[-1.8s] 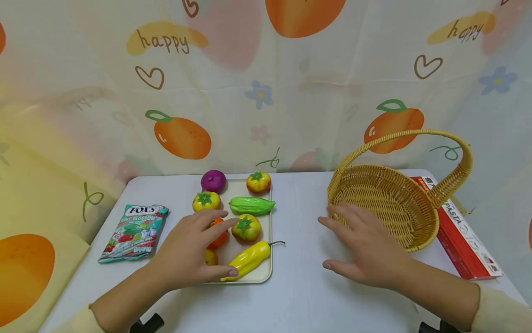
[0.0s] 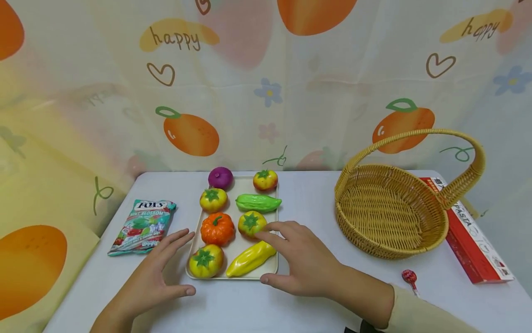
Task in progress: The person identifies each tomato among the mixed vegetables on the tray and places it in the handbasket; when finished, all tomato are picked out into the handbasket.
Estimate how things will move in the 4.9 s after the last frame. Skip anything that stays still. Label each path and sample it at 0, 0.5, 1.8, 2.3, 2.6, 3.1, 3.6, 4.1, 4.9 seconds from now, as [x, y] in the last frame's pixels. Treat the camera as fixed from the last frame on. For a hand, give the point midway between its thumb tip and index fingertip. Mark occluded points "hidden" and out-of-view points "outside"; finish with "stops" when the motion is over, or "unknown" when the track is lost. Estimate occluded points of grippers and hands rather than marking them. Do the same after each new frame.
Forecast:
yellow-red tomato: [206, 262] [206, 262] [206, 262] [206, 263] [205, 263] [205, 263] [204, 262] [206, 261] [222, 261]
right hand: [253, 256] [236, 264] [201, 264] [199, 262] [200, 262] [200, 261] [199, 260] [200, 260] [214, 260]

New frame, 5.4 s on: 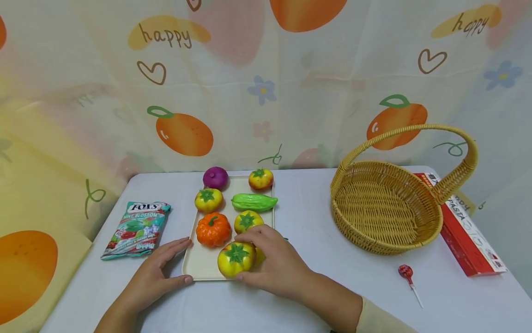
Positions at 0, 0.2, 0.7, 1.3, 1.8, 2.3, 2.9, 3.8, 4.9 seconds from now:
yellow-red tomato: [237, 260] [246, 257] [272, 245] [297, 238] [326, 223] [350, 208] [360, 193] [365, 182] [354, 185]
right hand: [230, 258] [239, 256] [268, 245] [293, 239] [322, 223] [346, 206] [358, 191] [360, 178] [349, 181]

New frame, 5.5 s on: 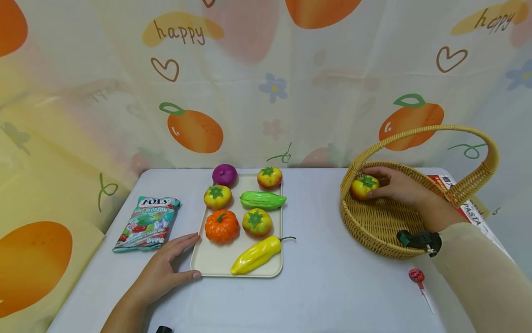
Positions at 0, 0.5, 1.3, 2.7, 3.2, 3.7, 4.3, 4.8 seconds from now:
right hand: [358, 182] [359, 180] [373, 173] [364, 205] [341, 219] [313, 224] [285, 220] [270, 216]

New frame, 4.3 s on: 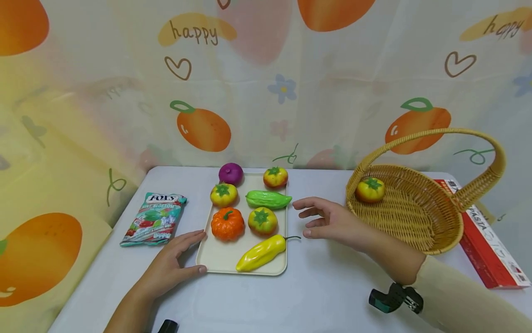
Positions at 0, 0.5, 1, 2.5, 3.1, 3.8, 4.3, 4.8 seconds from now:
yellow-red tomato: [263, 221] [263, 221] [263, 221] [261, 220] [262, 217] [276, 216] [294, 219] [310, 221]
right hand: [291, 218] [276, 214] [267, 215] [257, 218] [260, 215] [273, 212] [292, 215] [308, 218]

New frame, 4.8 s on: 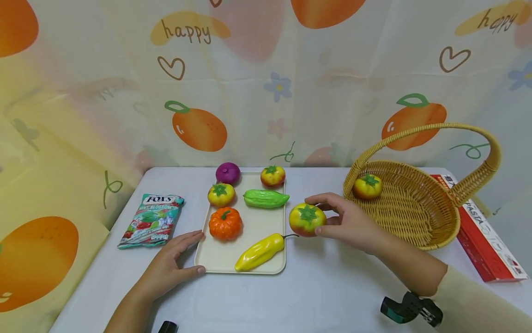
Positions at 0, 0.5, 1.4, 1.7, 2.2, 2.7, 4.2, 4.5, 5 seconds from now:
yellow-red tomato: [308, 219] [328, 218] [371, 203] [384, 194] [395, 183] [401, 179] [396, 191] stops
right hand: [305, 216] [327, 214] [372, 198] [382, 189] [394, 178] [397, 173] [391, 186] [391, 186] [395, 180]

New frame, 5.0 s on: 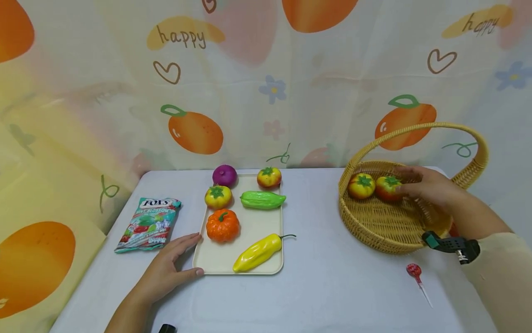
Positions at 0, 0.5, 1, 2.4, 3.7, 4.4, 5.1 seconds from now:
right hand: [388, 178] [393, 175] [382, 190] [309, 216] [255, 199] [232, 188] [223, 184]

